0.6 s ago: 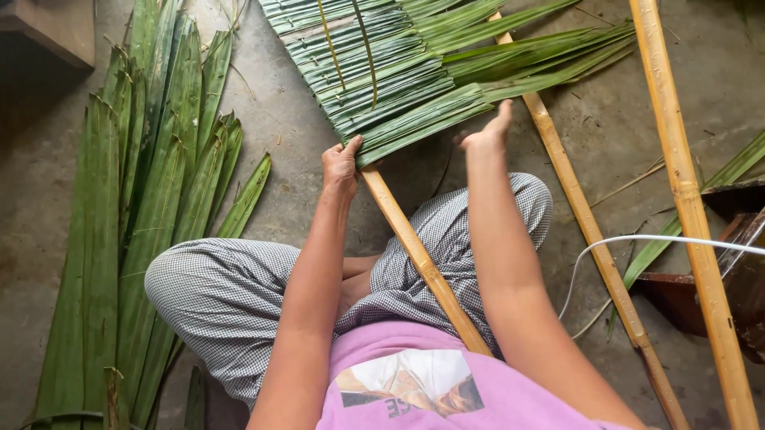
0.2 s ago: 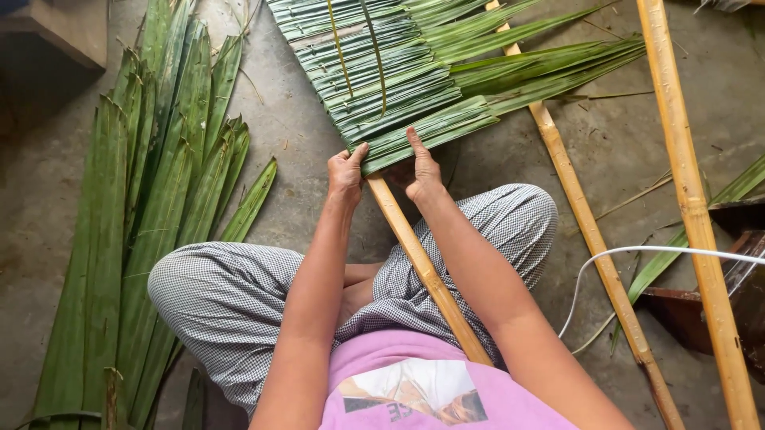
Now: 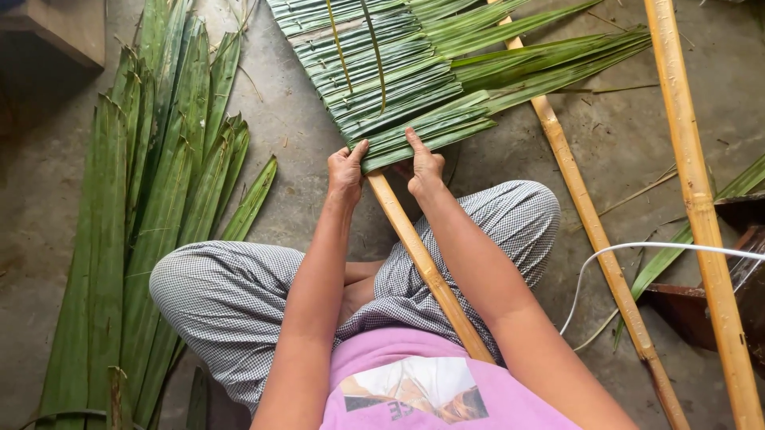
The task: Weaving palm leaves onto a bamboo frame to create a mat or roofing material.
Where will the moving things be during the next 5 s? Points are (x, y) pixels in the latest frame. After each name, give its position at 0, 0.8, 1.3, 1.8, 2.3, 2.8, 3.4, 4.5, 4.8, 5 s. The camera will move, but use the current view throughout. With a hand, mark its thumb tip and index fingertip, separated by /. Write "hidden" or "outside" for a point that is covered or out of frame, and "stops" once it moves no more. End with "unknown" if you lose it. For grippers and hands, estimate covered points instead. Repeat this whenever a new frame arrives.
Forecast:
folded green palm leaf: (464, 116) (460, 121) (459, 121) (458, 117) (454, 107) (454, 111) (461, 134) (454, 126) (454, 123) (450, 122)
left hand: (363, 141)/(364, 145) (363, 141)/(364, 144) (363, 139)/(363, 141) (360, 135)/(360, 137) (356, 137)/(360, 137) (357, 137)/(362, 137) (350, 133)/(356, 140) (336, 136)/(350, 141) (334, 139)/(346, 143) (328, 137)/(342, 139)
right hand: (408, 123)/(419, 143) (403, 125)/(414, 140) (401, 126)/(412, 139) (403, 119)/(415, 133) (425, 103)/(422, 121) (422, 108)/(421, 111) (429, 124)/(436, 137) (428, 119)/(430, 134) (426, 116)/(427, 133) (424, 114)/(425, 129)

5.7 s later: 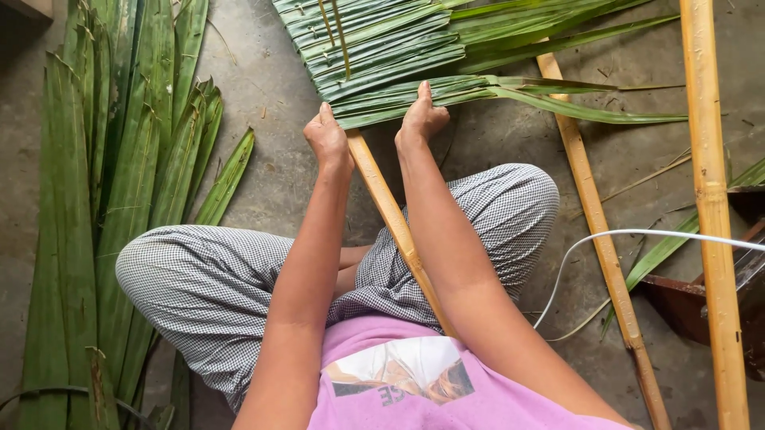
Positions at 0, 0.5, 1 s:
folded green palm leaf: (454, 90) (450, 73) (452, 77)
right hand: (428, 84)/(417, 93) (422, 67)/(418, 79) (426, 71)/(420, 87)

